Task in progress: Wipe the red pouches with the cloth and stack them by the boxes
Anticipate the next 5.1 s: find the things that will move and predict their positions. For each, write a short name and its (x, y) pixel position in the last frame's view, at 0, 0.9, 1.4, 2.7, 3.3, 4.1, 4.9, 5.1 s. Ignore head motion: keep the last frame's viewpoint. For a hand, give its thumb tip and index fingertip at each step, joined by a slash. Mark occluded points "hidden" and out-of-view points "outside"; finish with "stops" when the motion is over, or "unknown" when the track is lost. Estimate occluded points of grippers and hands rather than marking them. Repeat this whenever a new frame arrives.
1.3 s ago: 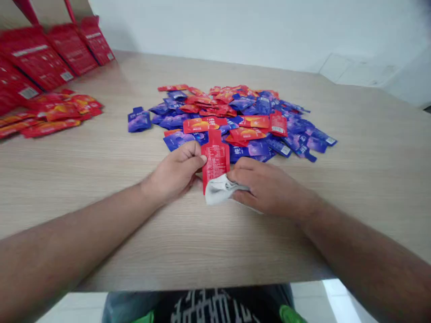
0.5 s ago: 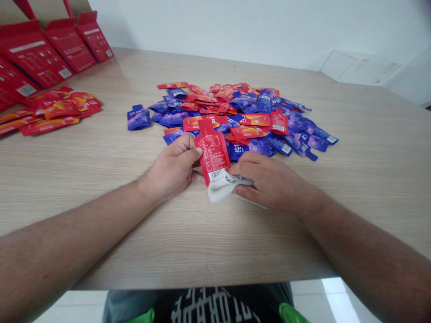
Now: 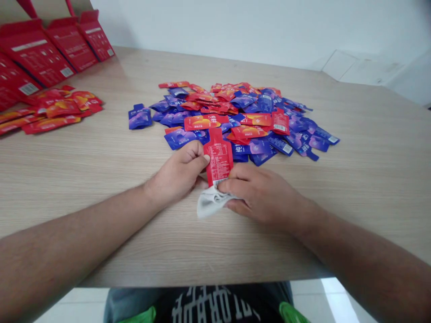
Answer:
white cloth: (212, 202) (225, 170) (232, 160) (236, 156) (228, 167) (217, 205) (234, 162) (229, 173)
red pouch: (219, 160) (222, 186) (223, 184) (223, 188) (222, 186) (222, 172) (222, 185) (222, 184)
left hand: (213, 158)/(205, 160) (224, 173)/(214, 174) (223, 173)/(213, 173) (223, 177)/(216, 177) (223, 176)/(214, 176) (220, 168)/(211, 168) (223, 175)/(214, 175) (223, 174)/(213, 174)
right hand: (229, 197)/(223, 190) (235, 174)/(237, 164) (236, 173)/(240, 165) (239, 167)/(245, 160) (235, 177)/(241, 171) (232, 200)/(233, 196) (235, 175)/(245, 171) (235, 180)/(242, 175)

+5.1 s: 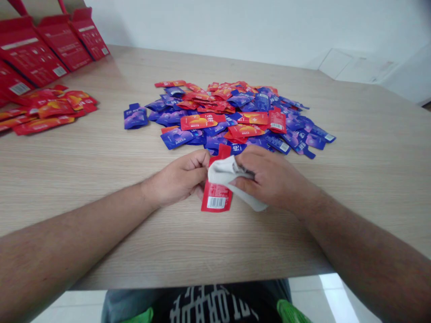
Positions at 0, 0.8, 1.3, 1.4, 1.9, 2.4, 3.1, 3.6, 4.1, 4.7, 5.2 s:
white cloth: (226, 173) (231, 166) (223, 179) (232, 160) (221, 190) (226, 171) (229, 164) (223, 177) (247, 147) (238, 164) (235, 166)
red pouch: (219, 184) (219, 179) (218, 186) (219, 187) (218, 181) (218, 181) (219, 179) (218, 181) (220, 189) (84, 109) (3, 83)
left hand: (220, 174)/(210, 174) (219, 170)/(208, 170) (219, 175)/(209, 177) (218, 176)/(210, 177) (219, 175)/(209, 174) (218, 171)/(209, 170) (218, 171)/(208, 170) (218, 172)/(208, 170) (218, 178)/(210, 179) (95, 106)/(88, 110) (90, 109)/(89, 108)
right hand: (232, 180)/(238, 175) (233, 179)/(239, 172) (233, 181)/(238, 176) (234, 171)/(243, 167) (231, 191)/(235, 184) (231, 183)/(234, 175) (231, 180)/(237, 174) (231, 180)/(238, 174) (243, 150)/(251, 149) (236, 159)/(242, 159) (233, 163)/(239, 162)

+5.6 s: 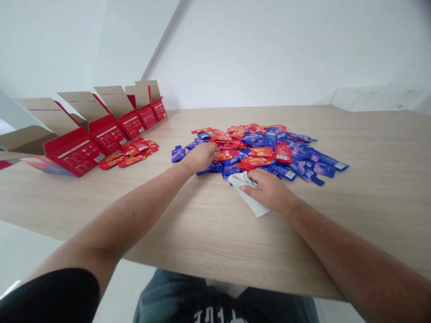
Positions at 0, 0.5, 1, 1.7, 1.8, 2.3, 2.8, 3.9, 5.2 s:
white cloth: (245, 188) (242, 190) (242, 192) (243, 187) (241, 189) (237, 201) (243, 188) (239, 195) (239, 194)
red pouch: (222, 154) (221, 156) (225, 173) (228, 195) (227, 195) (226, 193) (226, 193) stops
left hand: (215, 155)/(217, 154) (219, 155)/(217, 152) (222, 170)/(216, 174) (231, 191)/(227, 194) stops
right hand: (243, 187)/(248, 186) (242, 190)/(245, 187) (240, 193)/(246, 191) (245, 192)/(249, 189) (244, 196)/(247, 193) (244, 199)/(246, 197) (245, 195)/(250, 194) stops

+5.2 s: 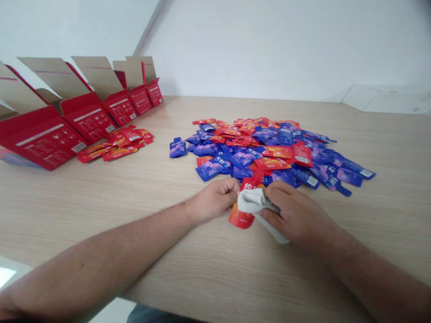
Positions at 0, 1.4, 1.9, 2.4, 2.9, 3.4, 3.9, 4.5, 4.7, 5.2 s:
white cloth: (254, 203) (260, 193) (252, 206) (259, 194) (253, 205) (259, 194) (260, 194) (259, 196) (266, 188) (264, 191)
red pouch: (246, 202) (246, 204) (245, 202) (245, 204) (245, 202) (245, 203) (246, 212) (246, 215) (246, 211) (247, 210)
right hand: (262, 206)/(264, 202) (262, 203)/(265, 200) (262, 206)/(263, 204) (262, 203)/(266, 201) (261, 206)/(264, 205) (262, 202)/(267, 202) (265, 196)/(272, 196) stops

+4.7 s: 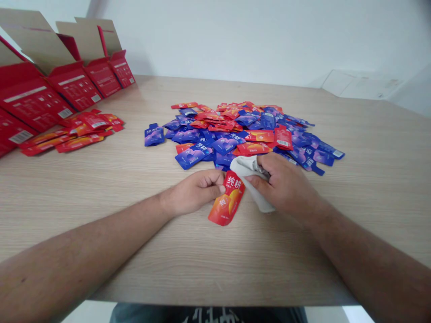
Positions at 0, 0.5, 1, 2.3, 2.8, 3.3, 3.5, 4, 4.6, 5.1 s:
white cloth: (248, 173) (246, 176) (225, 198) (235, 186) (233, 193) (233, 188) (237, 183) (238, 182) (244, 175) (226, 208)
red pouch: (228, 197) (229, 196) (229, 181) (226, 180) (227, 179) (226, 182) (227, 183) (227, 189) (228, 194) (228, 185)
left hand: (230, 189)/(220, 194) (231, 188)/(220, 194) (229, 177)/(218, 182) (225, 174)/(214, 178) (226, 174)/(215, 177) (227, 174)/(216, 178) (228, 177)/(217, 180) (230, 180)/(219, 183) (231, 185)/(221, 190) (228, 180)/(219, 183)
right hand: (247, 179)/(254, 176) (245, 180)/(253, 179) (237, 204)/(236, 198) (241, 195)/(243, 190) (240, 197)/(242, 192) (241, 196)/(242, 190) (242, 191)/(245, 186) (244, 185)/(249, 182) (245, 182)/(252, 179) (237, 212)/(238, 208)

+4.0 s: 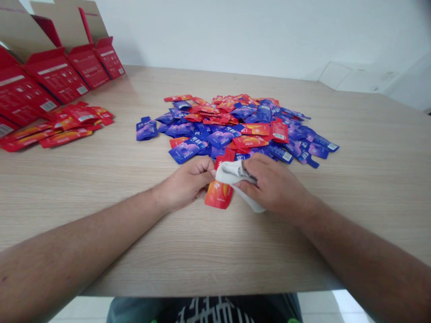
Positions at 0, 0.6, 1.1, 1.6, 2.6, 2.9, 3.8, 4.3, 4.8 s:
white cloth: (233, 175) (238, 168) (220, 202) (258, 155) (251, 180) (248, 184) (230, 184) (245, 163) (234, 178)
red pouch: (222, 182) (223, 187) (223, 179) (228, 187) (232, 182) (230, 188) (225, 185) stops
left hand: (224, 173)/(213, 177) (225, 179)/(215, 184) (222, 173)/(213, 177) (225, 179)/(215, 182) (223, 170)/(222, 178) (225, 178)/(218, 184) (223, 179)/(215, 183) stops
right hand: (238, 179)/(244, 176) (240, 175)/(247, 172) (231, 205)/(232, 201) (254, 148)/(256, 146) (241, 173)/(236, 166) (238, 178)/(231, 169) (240, 182)/(242, 178) (242, 172)/(250, 171) (239, 179)/(245, 177)

